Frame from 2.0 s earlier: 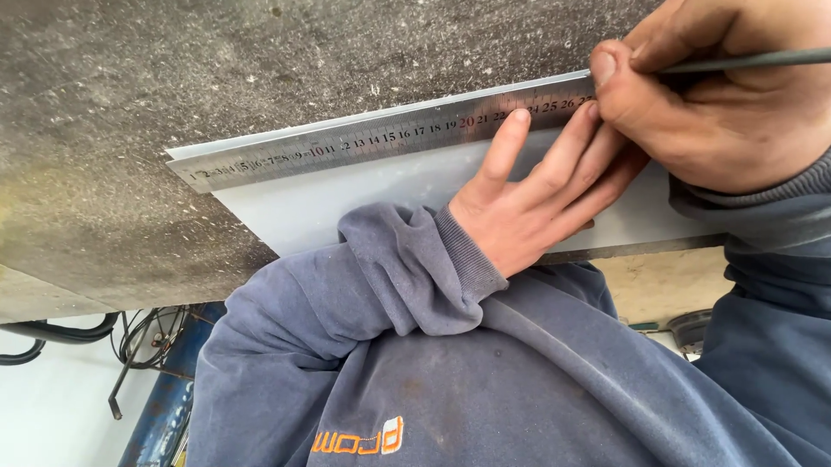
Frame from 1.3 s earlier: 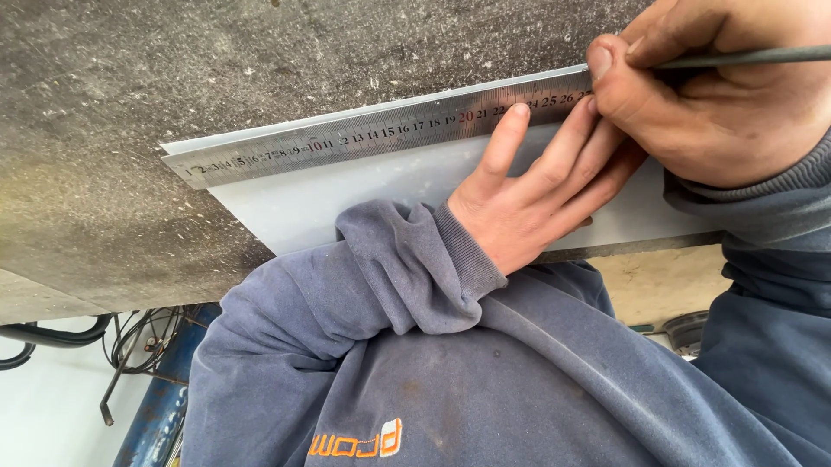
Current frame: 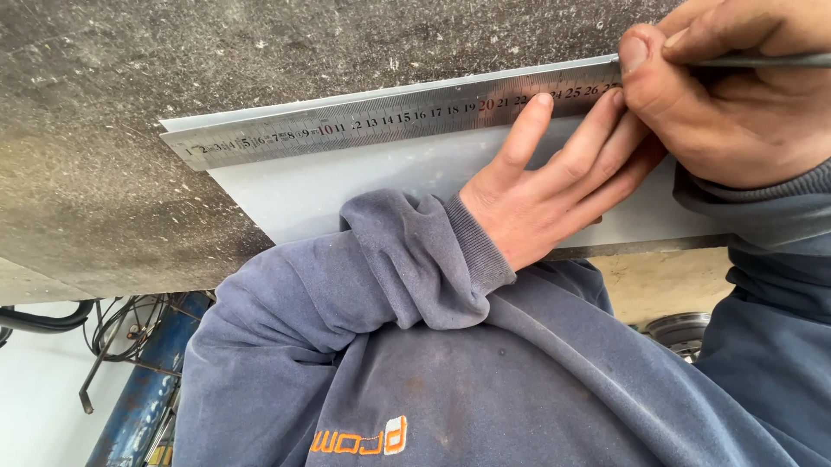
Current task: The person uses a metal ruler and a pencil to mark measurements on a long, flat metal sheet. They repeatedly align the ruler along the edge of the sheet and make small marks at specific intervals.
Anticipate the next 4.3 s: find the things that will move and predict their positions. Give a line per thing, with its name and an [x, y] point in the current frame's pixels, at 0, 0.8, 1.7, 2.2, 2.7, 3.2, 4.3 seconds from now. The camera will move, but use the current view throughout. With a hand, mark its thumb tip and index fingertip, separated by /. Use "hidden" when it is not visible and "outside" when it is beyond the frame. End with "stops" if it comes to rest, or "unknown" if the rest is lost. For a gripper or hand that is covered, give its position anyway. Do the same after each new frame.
thin gray metal scribe (pencil-like rod): [760, 61] [751, 54] [784, 48] outside [491, 106] outside outside
left hand: [580, 188]/[629, 143] [574, 188]/[622, 141] [579, 194]/[636, 143] [592, 210]/[663, 139] [595, 222]/[643, 160] [596, 234]/[677, 159] [623, 201]/[693, 139]
right hand: [648, 62]/[688, 61] [655, 70]/[682, 60] [652, 47]/[684, 54] [698, 16]/[742, 6] [426, 72]/[324, 13] [775, 84]/[743, 33] [683, 41]/[754, 46]

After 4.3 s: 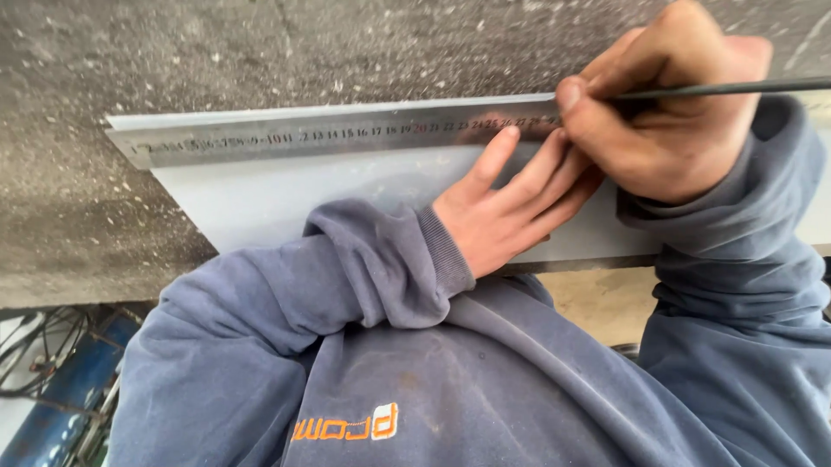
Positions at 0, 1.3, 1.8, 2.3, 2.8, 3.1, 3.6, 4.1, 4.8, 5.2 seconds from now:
thin gray metal scribe (pencil-like rod): [714, 90] [686, 87] [685, 93] [691, 99] [645, 139] [458, 88] [817, 87] [829, 93] [793, 96] [773, 98]
left hand: [539, 213]/[585, 165] [533, 210]/[578, 166] [535, 209]/[579, 167] [536, 210]/[579, 168] [543, 230]/[594, 167] [550, 236]/[592, 181] [555, 238]/[623, 170] [556, 225]/[608, 167] [555, 213]/[602, 164] [554, 214]/[600, 163]
right hand: [572, 89]/[613, 96] [588, 86]/[620, 92] [581, 88]/[608, 89] [574, 85]/[616, 87] [574, 71]/[579, 42] [434, 68]/outside [671, 81]/[680, 55] [632, 81]/[681, 81] [607, 69]/[654, 88] [603, 73]/[651, 91]

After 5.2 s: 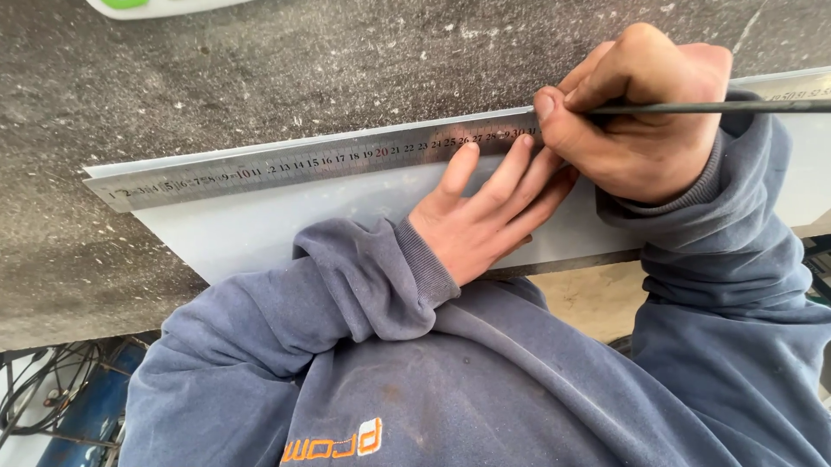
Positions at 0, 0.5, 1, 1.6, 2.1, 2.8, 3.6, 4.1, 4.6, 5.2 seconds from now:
thin gray metal scribe (pencil-like rod): [695, 108] [685, 110] [681, 111] [676, 111] [673, 119] [678, 111] [380, 131] [741, 113] [771, 54] [757, 89]
left hand: [522, 220]/[559, 171] [522, 219]/[561, 170] [516, 218]/[558, 168] [513, 219]/[556, 170] [513, 219]/[557, 169] [517, 223]/[559, 172] [530, 252]/[566, 195] [529, 253]/[589, 186] [526, 236]/[570, 180] [528, 229]/[568, 174]
right hand: [545, 92]/[589, 106] [543, 95]/[589, 103] [548, 94]/[590, 105] [550, 99]/[590, 107] [541, 98]/[585, 109] [550, 93]/[589, 105] [339, 119]/[238, 56] [605, 118]/[590, 71] [594, 83]/[645, 64] [574, 89]/[622, 91]

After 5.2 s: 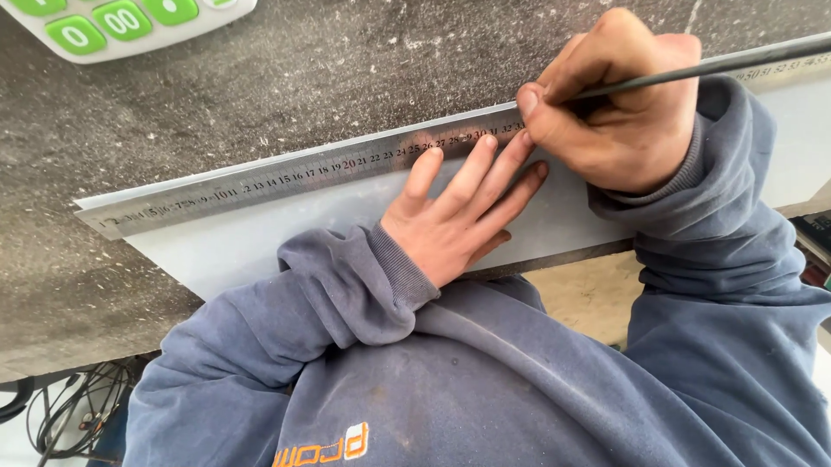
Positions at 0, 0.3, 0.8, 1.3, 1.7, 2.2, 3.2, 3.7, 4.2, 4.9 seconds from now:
thin gray metal scribe (pencil-like rod): [675, 75] [669, 74] [666, 76] [664, 77] [660, 78] [657, 83] [639, 81] [642, 86] [642, 87] [671, 69]
left hand: [505, 220]/[531, 166] [500, 221]/[530, 166] [498, 220]/[528, 166] [494, 218]/[529, 167] [490, 218]/[527, 166] [489, 216]/[523, 168] [480, 210]/[518, 165] [480, 211]/[519, 166] [483, 210]/[520, 166] [501, 227]/[531, 165]
right hand: [520, 88]/[560, 86] [525, 87]/[562, 90] [520, 84]/[561, 89] [532, 83]/[564, 90] [535, 87]/[563, 93] [539, 89]/[566, 93] [545, 91]/[575, 92] [547, 92]/[576, 86] [539, 90]/[571, 92] [542, 84]/[583, 72]

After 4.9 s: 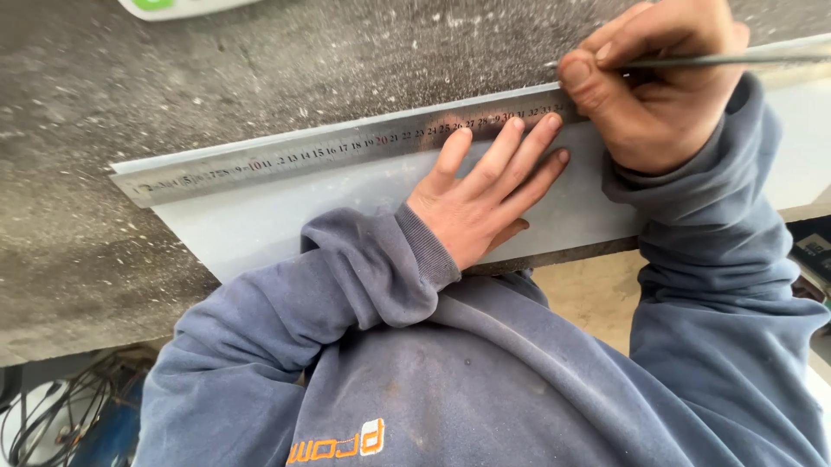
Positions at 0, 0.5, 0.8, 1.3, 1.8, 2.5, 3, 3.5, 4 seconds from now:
thin gray metal scribe (pencil-like rod): [701, 60] [401, 130] [377, 80] [742, 53] [766, 13] [750, 22] [739, 64] [732, 62] [723, 67]
left hand: [519, 214]/[557, 151] [528, 229]/[566, 172] [527, 232]/[569, 171] [514, 226]/[563, 155] [531, 216]/[577, 145] [548, 200]/[584, 149] [541, 196]/[577, 152] stops
right hand: [577, 70]/[617, 60] [383, 105]/[298, 66] [342, 38]/outside [620, 67]/[656, 52] [588, 46]/[636, 38] [585, 50]/[634, 50] [576, 58]/[624, 63] [574, 58]/[622, 67] [572, 64]/[618, 67]

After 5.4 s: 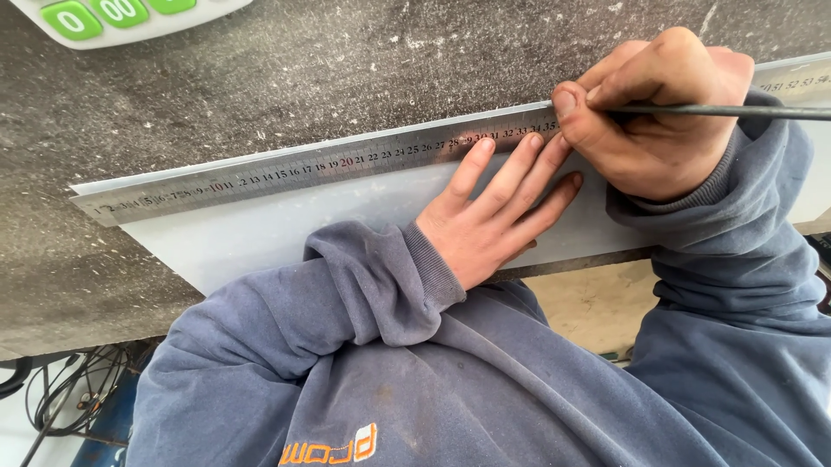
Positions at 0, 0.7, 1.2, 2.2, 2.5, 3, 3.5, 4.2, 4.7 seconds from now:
thin gray metal scribe (pencil-like rod): [708, 110] [702, 113] [732, 93] [271, 97] [659, 150] [783, 96] [713, 104] [734, 87] [711, 77]
left hand: [529, 218]/[567, 176] [527, 220]/[564, 175] [534, 240]/[577, 181] [543, 238]/[583, 181] [546, 247]/[600, 180] [527, 253]/[579, 187] [554, 237]/[593, 184] [552, 224]/[594, 185] [546, 219]/[588, 181]
right hand: [568, 93]/[611, 93] [558, 100]/[605, 101] [582, 93]/[629, 89] [231, 76]/[207, 54] [499, 132]/[468, 38] [630, 72]/[635, 30] [589, 72]/[610, 57] [569, 94]/[612, 105] [571, 85]/[605, 98]

